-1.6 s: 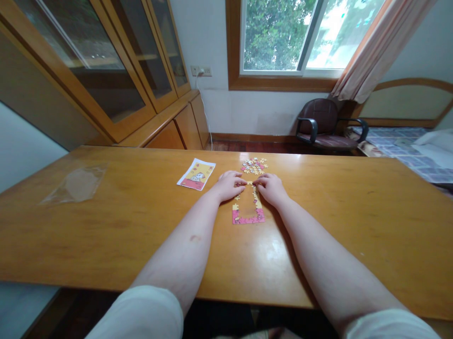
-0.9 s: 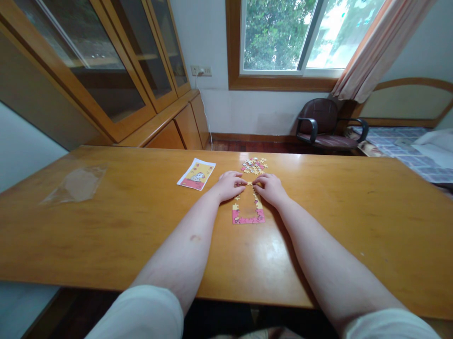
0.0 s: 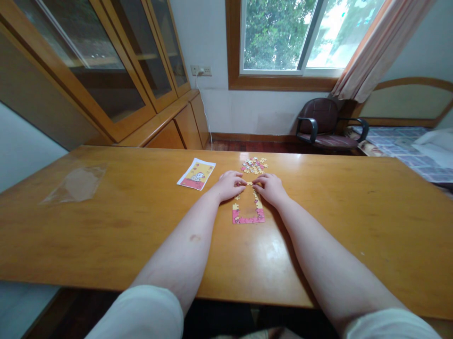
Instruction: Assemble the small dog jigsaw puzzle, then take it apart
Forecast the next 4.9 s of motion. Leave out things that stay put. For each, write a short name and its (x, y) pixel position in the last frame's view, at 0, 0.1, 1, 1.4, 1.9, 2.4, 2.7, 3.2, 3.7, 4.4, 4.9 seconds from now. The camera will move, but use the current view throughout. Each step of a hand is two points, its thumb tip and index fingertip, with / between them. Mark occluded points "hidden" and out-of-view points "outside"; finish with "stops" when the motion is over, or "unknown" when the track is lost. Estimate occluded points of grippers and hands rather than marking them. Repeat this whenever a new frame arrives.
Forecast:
yellow jigsaw edge piece: hidden hidden hidden hidden hidden (278, 186) (277, 186) (273, 185) (270, 184) (262, 182) (236, 199)
right hand: (254, 185)/(253, 183) (253, 185)/(252, 182) (254, 184)/(252, 184) (264, 182)/(260, 183) (262, 184)/(256, 185) (285, 174)/(281, 173) (275, 189)/(276, 186) (274, 186)/(274, 186) (272, 186)/(272, 186) (266, 181)/(262, 181) (241, 200)/(235, 201)

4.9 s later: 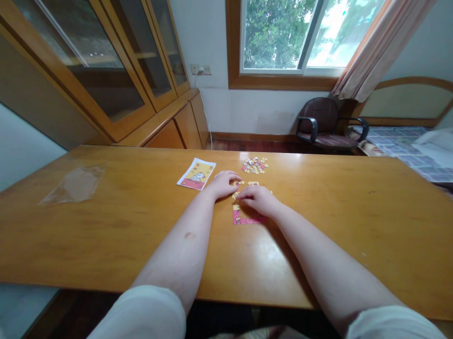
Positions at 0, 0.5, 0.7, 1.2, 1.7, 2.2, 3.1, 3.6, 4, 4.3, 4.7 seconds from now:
right hand: (241, 200)/(235, 201) (238, 202)/(235, 201) (238, 202)/(233, 201) (238, 204)/(234, 204) (238, 202)/(235, 203) (238, 201)/(236, 201) (238, 203)/(235, 205) (270, 183)/(271, 186) (273, 191)/(272, 192) (273, 189)/(270, 189) (270, 192)/(276, 193)

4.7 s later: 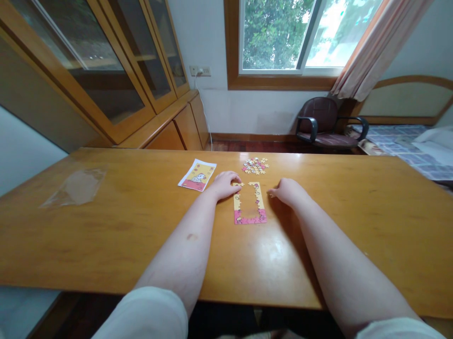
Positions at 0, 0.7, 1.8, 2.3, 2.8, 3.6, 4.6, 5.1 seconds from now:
yellow jigsaw edge piece: (268, 192) (263, 186) (250, 185) (249, 184) (249, 182) (247, 184) stops
left hand: (239, 188)/(241, 185) (239, 188)/(240, 185) (249, 189)/(250, 187) (248, 185)/(247, 187) (249, 185)/(248, 181) (244, 185)/(243, 183) stops
right hand: (271, 192)/(277, 193) (267, 190)/(264, 186) (251, 188)/(251, 185) (252, 187)/(252, 188) (252, 185)/(249, 186) (252, 187)/(250, 186) (249, 190)/(247, 186) (247, 192)/(247, 185)

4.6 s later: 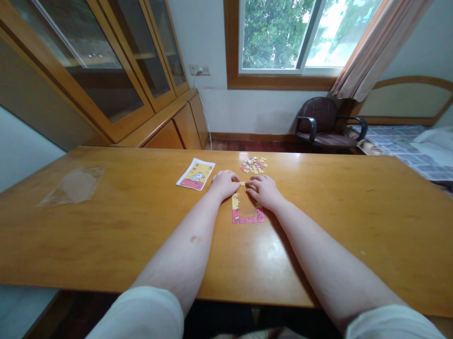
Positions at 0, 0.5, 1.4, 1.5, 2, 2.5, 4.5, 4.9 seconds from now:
right hand: (247, 189)/(246, 185) (246, 191)/(245, 185) (254, 185)/(254, 183) (254, 185)/(254, 183) (261, 177)/(261, 173) (247, 183)/(247, 169) (260, 174)/(260, 178) (258, 175)/(258, 177)

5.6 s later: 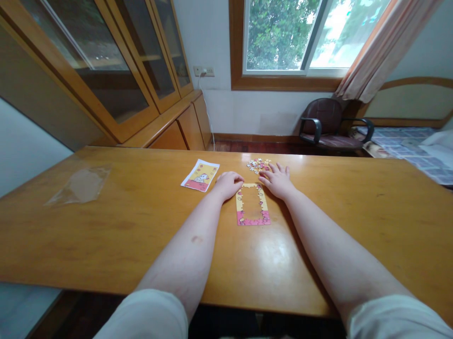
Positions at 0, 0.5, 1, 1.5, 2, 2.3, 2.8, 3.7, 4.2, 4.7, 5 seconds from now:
right hand: (259, 178)/(260, 173) (251, 183)/(250, 174) (244, 177)/(246, 167) (246, 173)/(248, 164) (243, 173)/(242, 167) (251, 170)/(250, 172) (256, 171)/(253, 169) (272, 176)/(272, 177) (268, 169)/(266, 165) (267, 174)/(264, 173) (268, 173)/(267, 171)

